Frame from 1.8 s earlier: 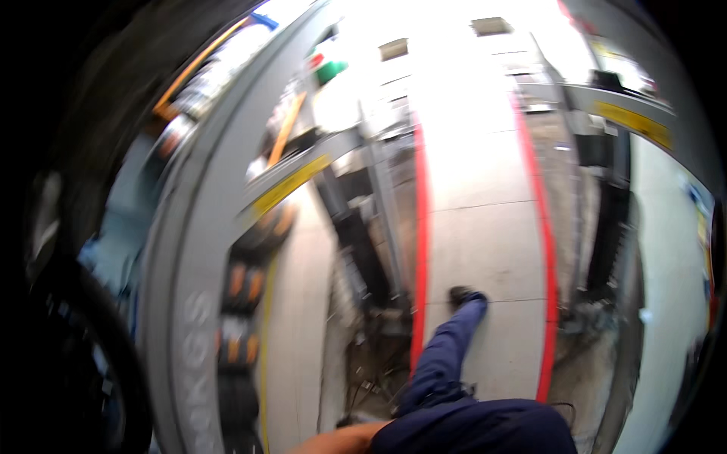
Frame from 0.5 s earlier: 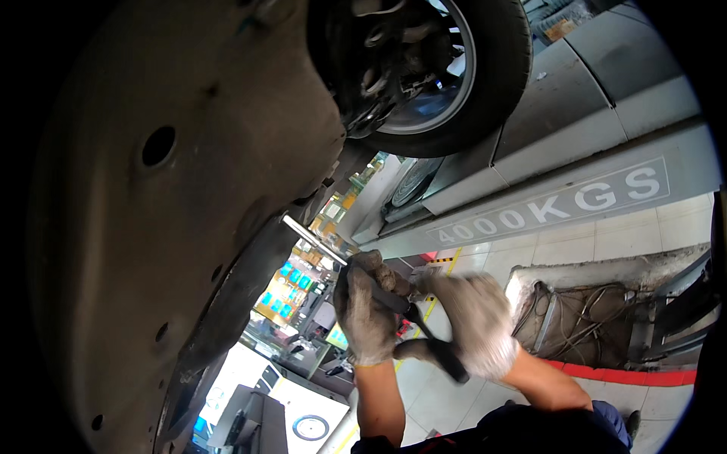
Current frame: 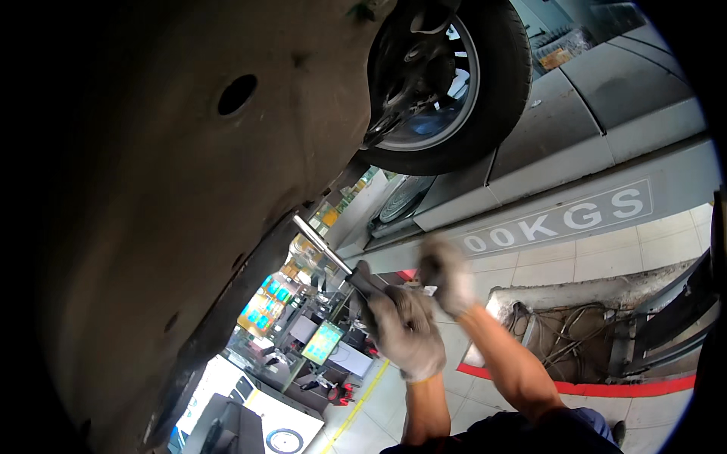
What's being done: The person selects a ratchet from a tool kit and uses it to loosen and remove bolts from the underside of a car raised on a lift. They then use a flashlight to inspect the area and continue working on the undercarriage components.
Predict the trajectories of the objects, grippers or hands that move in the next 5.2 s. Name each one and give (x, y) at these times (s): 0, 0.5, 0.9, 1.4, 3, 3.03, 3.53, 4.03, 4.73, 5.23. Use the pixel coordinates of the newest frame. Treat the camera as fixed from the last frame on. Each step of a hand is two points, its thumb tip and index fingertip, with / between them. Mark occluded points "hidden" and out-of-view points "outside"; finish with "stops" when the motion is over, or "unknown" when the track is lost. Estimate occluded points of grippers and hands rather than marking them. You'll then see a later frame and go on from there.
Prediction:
L-shaped socket wrench with black grips: (375, 295) (379, 292) (370, 313) (373, 301) outside outside outside outside outside (369, 397)
chrome deep socket: (307, 228) (301, 235) (288, 250) (297, 240) (215, 382) (215, 382) (214, 381) (209, 381) (202, 389) (250, 312)
left hand: (362, 301)/(352, 271) (342, 302)/(369, 262) (346, 310)/(366, 275) (334, 299)/(368, 301) outside/(307, 410) outside/(309, 410) outside/(309, 412) outside/(309, 417) outside/(313, 433) (362, 441)/(338, 396)
right hand: (422, 259)/(419, 268) (443, 300)/(451, 290) (418, 298)/(426, 290) (453, 322)/(456, 312) outside/(337, 434) outside/(339, 434) outside/(339, 441) outside outside (408, 401)/(402, 378)

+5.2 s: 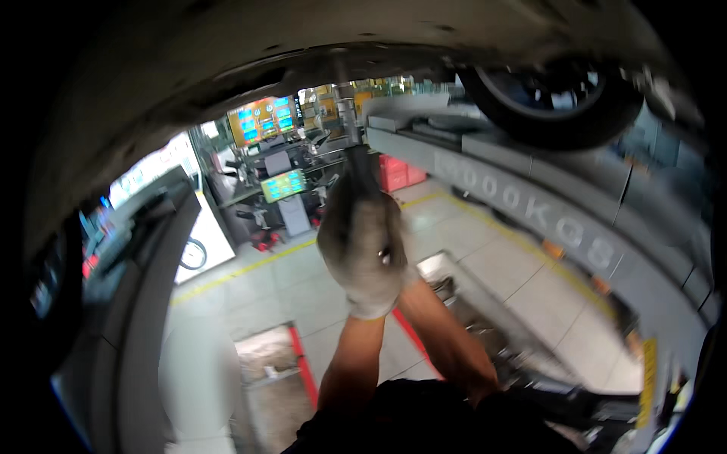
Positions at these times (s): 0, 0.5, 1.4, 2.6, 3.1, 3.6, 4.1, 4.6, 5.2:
L-shaped socket wrench with black grips: (368, 199) (397, 186) (379, 183) (396, 182) (383, 187) (341, 189) (301, 203) (316, 177) (291, 187)
chrome deep socket: (342, 77) (380, 58) (364, 53) (386, 45) (348, 65) (313, 66) (289, 75) (305, 59) (285, 90)
left hand: (376, 205)/(370, 169) (379, 207)/(370, 175) (413, 185)/(399, 159) (377, 181)/(340, 162) (421, 163)/(379, 145) (319, 183)/(359, 163) (277, 223)/(292, 173) (328, 179)/(311, 158) (308, 181)/(322, 170)
right hand: (378, 233)/(381, 216) (457, 181)/(425, 184) (553, 310)/(555, 319) (498, 248)/(500, 249) (324, 239)/(325, 264) (330, 242)/(322, 224) (349, 212)/(351, 223) (364, 201)/(354, 192) (303, 211)/(296, 216)

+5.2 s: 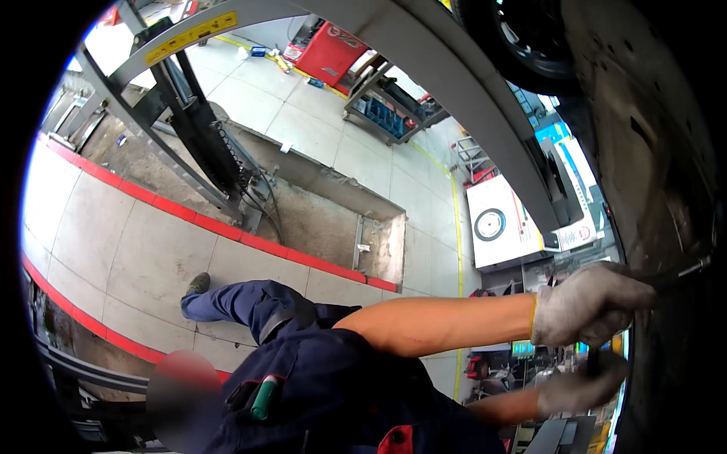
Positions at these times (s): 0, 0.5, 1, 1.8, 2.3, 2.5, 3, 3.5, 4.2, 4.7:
L-shaped socket wrench with black grips: (625, 289) (607, 268) (581, 282) (607, 297) (617, 294) (617, 289) (620, 289) (616, 289) (611, 295) (627, 334)
chrome deep socket: (699, 266) (664, 194) (674, 250) (692, 251) (699, 240) (711, 255) (710, 252) (703, 246) (692, 262) hidden
left hand: (644, 291)/(643, 313) (636, 289)/(619, 246) (617, 307)/(620, 280) (621, 327)/(644, 257) (630, 325)/(643, 262) (634, 257)/(647, 302) (628, 249)/(641, 305) (627, 247)/(647, 299) (633, 316)/(629, 303) (642, 292)/(652, 352)
right hand: (588, 311)/(581, 306) (468, 268)/(464, 251) (489, 312)/(494, 301) (528, 287)/(514, 282) (563, 286)/(552, 272) (595, 379)/(599, 350) (591, 388)/(600, 363) (592, 392)/(581, 374) (557, 320)/(575, 318) (581, 380)/(585, 387)

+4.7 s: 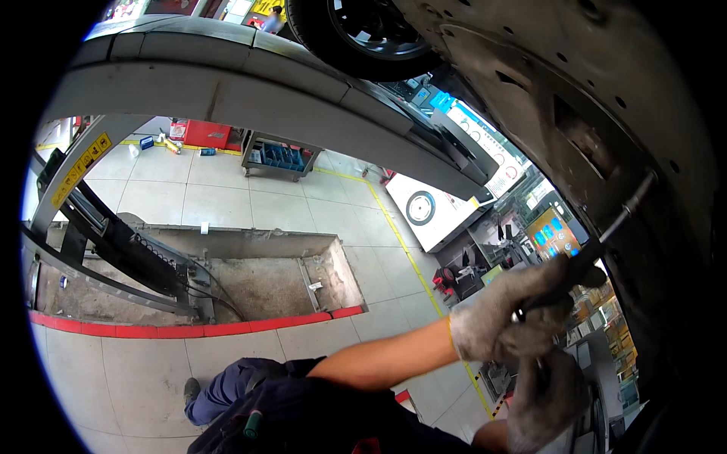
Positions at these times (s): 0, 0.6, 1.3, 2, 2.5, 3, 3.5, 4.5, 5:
L-shaped socket wrench with black grips: (554, 286) (543, 260) (539, 277) (540, 265) (527, 258) (545, 269) (545, 258) (443, 164) (471, 196)
chrome deep socket: (642, 191) (626, 181) (617, 196) (619, 195) (607, 181) (621, 196) (628, 186) (504, 89) (500, 85)
left hand: (547, 249)/(589, 292) (564, 261)/(573, 236) (555, 276)/(553, 215) (550, 247)/(553, 250) (547, 255)/(540, 227) (545, 242)/(568, 255) (550, 251)/(552, 245) (436, 132)/(478, 147) (485, 162)/(478, 149)
right hand: (529, 343)/(540, 344) (502, 304)/(514, 306) (492, 293)/(503, 300) (504, 311)/(519, 334) (487, 293)/(498, 283) (504, 308)/(522, 325) (509, 301)/(521, 310) (458, 219)/(465, 215) (462, 200)/(471, 195)

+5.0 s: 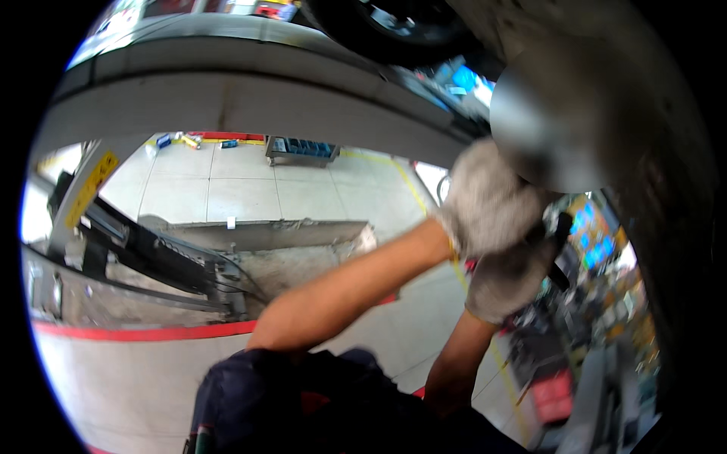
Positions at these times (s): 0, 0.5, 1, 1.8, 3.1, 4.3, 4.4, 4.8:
L-shaped socket wrench with black grips: (534, 221) (486, 176) (486, 173) (482, 163) (548, 225) (483, 170) (483, 163) (466, 133)
chrome deep socket: (574, 86) (570, 81) (567, 77) (567, 73) (617, 139) (534, 99) (531, 92) (518, 76)
left hand: (558, 189)/(546, 164) (512, 174)/(541, 157) (541, 157)/(526, 163) (494, 163)/(490, 142) (538, 201)/(567, 209) (459, 145)/(484, 147) (457, 138)/(482, 142) (444, 102)/(491, 119)
right hand: (523, 223)/(530, 212) (477, 171)/(483, 144) (457, 163)/(444, 149) (490, 170)/(457, 158) (510, 279)/(532, 287) (470, 218)/(487, 230) (470, 211)/(487, 223) (463, 205)/(478, 206)

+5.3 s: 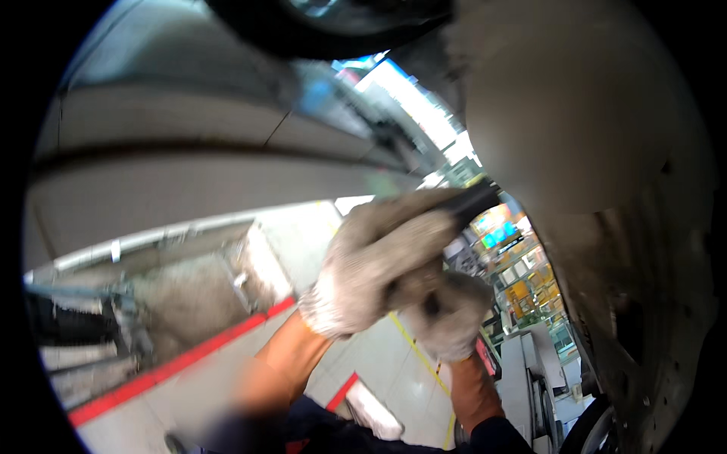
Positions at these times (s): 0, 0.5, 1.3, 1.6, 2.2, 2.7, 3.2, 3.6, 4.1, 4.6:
L-shaped socket wrench with black grips: (454, 216) (361, 341) (385, 338) (402, 319) (404, 240) (366, 183) (336, 164) (294, 114) (286, 114) (276, 115)
chrome deep socket: (447, 246) (406, 289) (382, 303) (405, 289) (361, 206) (305, 185) (281, 138) (251, 106) (201, 85) (205, 76)
left hand: (438, 217)/(455, 204) (360, 334)/(371, 332) (386, 303)/(382, 307) (408, 287)/(405, 293) (364, 207)/(358, 205) (309, 184)/(302, 185) (284, 138)/(277, 137) (254, 104)/(246, 105) (205, 85)/(198, 85) (210, 68)/(206, 67)
right hand: (408, 288)/(437, 305) (356, 392)/(360, 376) (389, 337)/(382, 340) (403, 320)/(396, 318) (404, 239)/(401, 241) (363, 180)/(361, 185) (323, 168)/(327, 172) (292, 113)/(292, 117) (285, 134)/(287, 139) (273, 113)/(273, 118)

